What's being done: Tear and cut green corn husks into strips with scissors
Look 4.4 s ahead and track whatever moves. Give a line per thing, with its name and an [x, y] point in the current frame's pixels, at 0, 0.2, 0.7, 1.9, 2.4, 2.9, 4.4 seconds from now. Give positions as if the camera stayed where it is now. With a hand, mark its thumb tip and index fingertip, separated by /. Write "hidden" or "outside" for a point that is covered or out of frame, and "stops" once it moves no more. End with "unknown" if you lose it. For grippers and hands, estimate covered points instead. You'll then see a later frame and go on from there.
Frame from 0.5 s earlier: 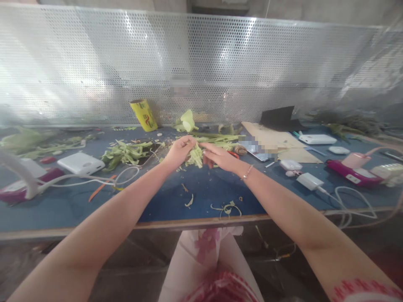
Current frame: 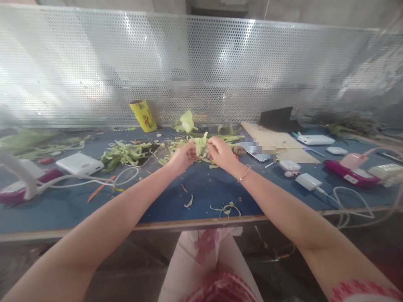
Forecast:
bunch of pale green corn husk strips: [200, 145] [199, 143] [199, 143] [193, 143] [192, 142] [195, 141] [204, 151]
left hand: [195, 137]/[195, 148] [205, 147]/[198, 154] [201, 149]/[198, 153] [195, 142]/[189, 148] [195, 143]/[189, 149] [196, 144]/[190, 150] [203, 159]/[194, 158]

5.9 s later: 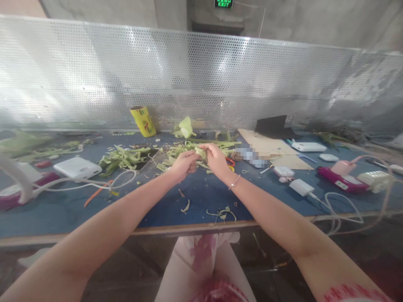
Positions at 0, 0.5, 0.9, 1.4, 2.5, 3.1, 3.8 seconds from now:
bunch of pale green corn husk strips: [201, 153] [203, 151] [198, 153] [195, 152] [197, 152] [195, 152] [192, 156]
left hand: [202, 155]/[198, 159] [203, 158]/[200, 159] [195, 148]/[191, 156] [190, 146]/[187, 154] [190, 147]/[188, 154] [190, 146]/[187, 153] [189, 143]/[185, 151]
right hand: [209, 151]/[200, 148] [212, 147]/[205, 142] [203, 150]/[202, 142] [199, 157]/[200, 162] [203, 160]/[204, 163] [196, 157]/[200, 164] [197, 161]/[202, 168]

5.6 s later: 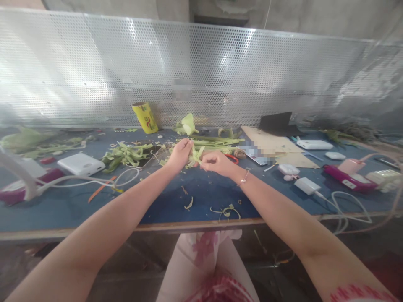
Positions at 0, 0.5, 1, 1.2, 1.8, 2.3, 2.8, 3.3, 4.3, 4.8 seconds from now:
bunch of pale green corn husk strips: [196, 154] [194, 157] [198, 144] [199, 144] [199, 147] [201, 150] [201, 147] [205, 151] [208, 150] [205, 151]
left hand: [194, 142]/[190, 149] [191, 141]/[187, 148] [190, 136]/[191, 142] [205, 150]/[200, 154] [203, 156]/[197, 160] [202, 159]/[197, 162] [204, 155]/[203, 155] [208, 157]/[201, 160] [207, 157]/[203, 161] [201, 145]/[201, 152]
right hand: [202, 167]/[208, 171] [200, 161]/[205, 169] [204, 149]/[207, 149] [205, 147]/[208, 148] [205, 151]/[204, 151] [205, 154]/[206, 154] [205, 147]/[210, 148] [205, 147]/[211, 150] [210, 143]/[216, 149] [210, 145]/[209, 148]

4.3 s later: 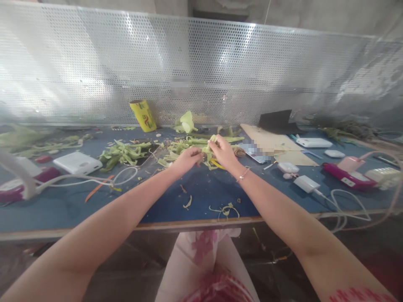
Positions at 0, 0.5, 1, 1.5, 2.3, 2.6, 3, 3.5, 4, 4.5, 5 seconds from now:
bunch of pale green corn husk strips: [207, 148] [203, 150] [201, 151] [202, 148] [199, 142] [201, 142] [201, 145] [200, 147] [200, 145] [201, 144] [204, 149]
left hand: [206, 156]/[201, 159] [200, 143]/[200, 150] [199, 143]/[196, 150] [196, 142]/[194, 147] [202, 148]/[188, 138] [203, 147]/[198, 151] [200, 153]/[198, 155] [201, 155]/[198, 157] [204, 154]/[198, 157] [202, 148]/[195, 153] [206, 151]/[196, 157]
right hand: [209, 141]/[215, 148] [209, 143]/[208, 146] [202, 146]/[200, 148] [208, 140]/[207, 143] [205, 144]/[211, 145] [204, 147]/[211, 148] [207, 150]/[207, 149] [209, 152]/[205, 151] [203, 155]/[208, 155] [200, 150]/[209, 157] [206, 144]/[209, 149]

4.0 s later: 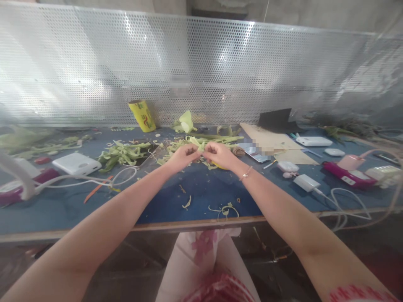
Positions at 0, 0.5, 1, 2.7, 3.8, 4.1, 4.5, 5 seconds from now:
bunch of pale green corn husk strips: [200, 145] [200, 144] [203, 149] [204, 145] [205, 151] [206, 151] [205, 151] [199, 148]
left hand: [203, 154]/[198, 157] [201, 148]/[194, 153] [205, 150]/[196, 157] [201, 149]/[199, 152] [206, 157]/[197, 164] [204, 159]/[197, 163] [204, 157]/[196, 162] [196, 143]/[195, 148]
right hand: [202, 154]/[207, 155] [200, 150]/[209, 156] [205, 144]/[209, 149] [202, 146]/[209, 150] [206, 143]/[215, 149] [206, 143]/[215, 150] [207, 141]/[214, 148] [201, 151]/[205, 157]

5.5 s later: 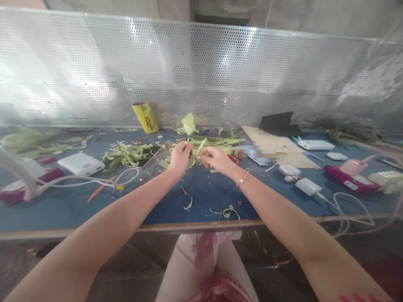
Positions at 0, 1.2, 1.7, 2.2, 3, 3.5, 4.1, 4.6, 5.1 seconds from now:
bunch of pale green corn husk strips: [197, 150] [199, 151] [203, 151] [204, 155] [206, 151] [203, 158] stops
left hand: [192, 144]/[192, 149] [198, 145]/[195, 148] [205, 154]/[199, 153] [204, 154]/[198, 157] [201, 151]/[202, 153] [210, 155]/[207, 158] [203, 159]/[201, 164] [207, 163]/[203, 164] [207, 166]/[206, 164]
right hand: [199, 158]/[201, 159] [201, 158]/[204, 159] [204, 152]/[205, 153] [205, 148]/[207, 152] [212, 142]/[214, 147] [206, 145]/[208, 149] [207, 147]/[207, 150] [207, 149]/[208, 153] [205, 147]/[213, 156]

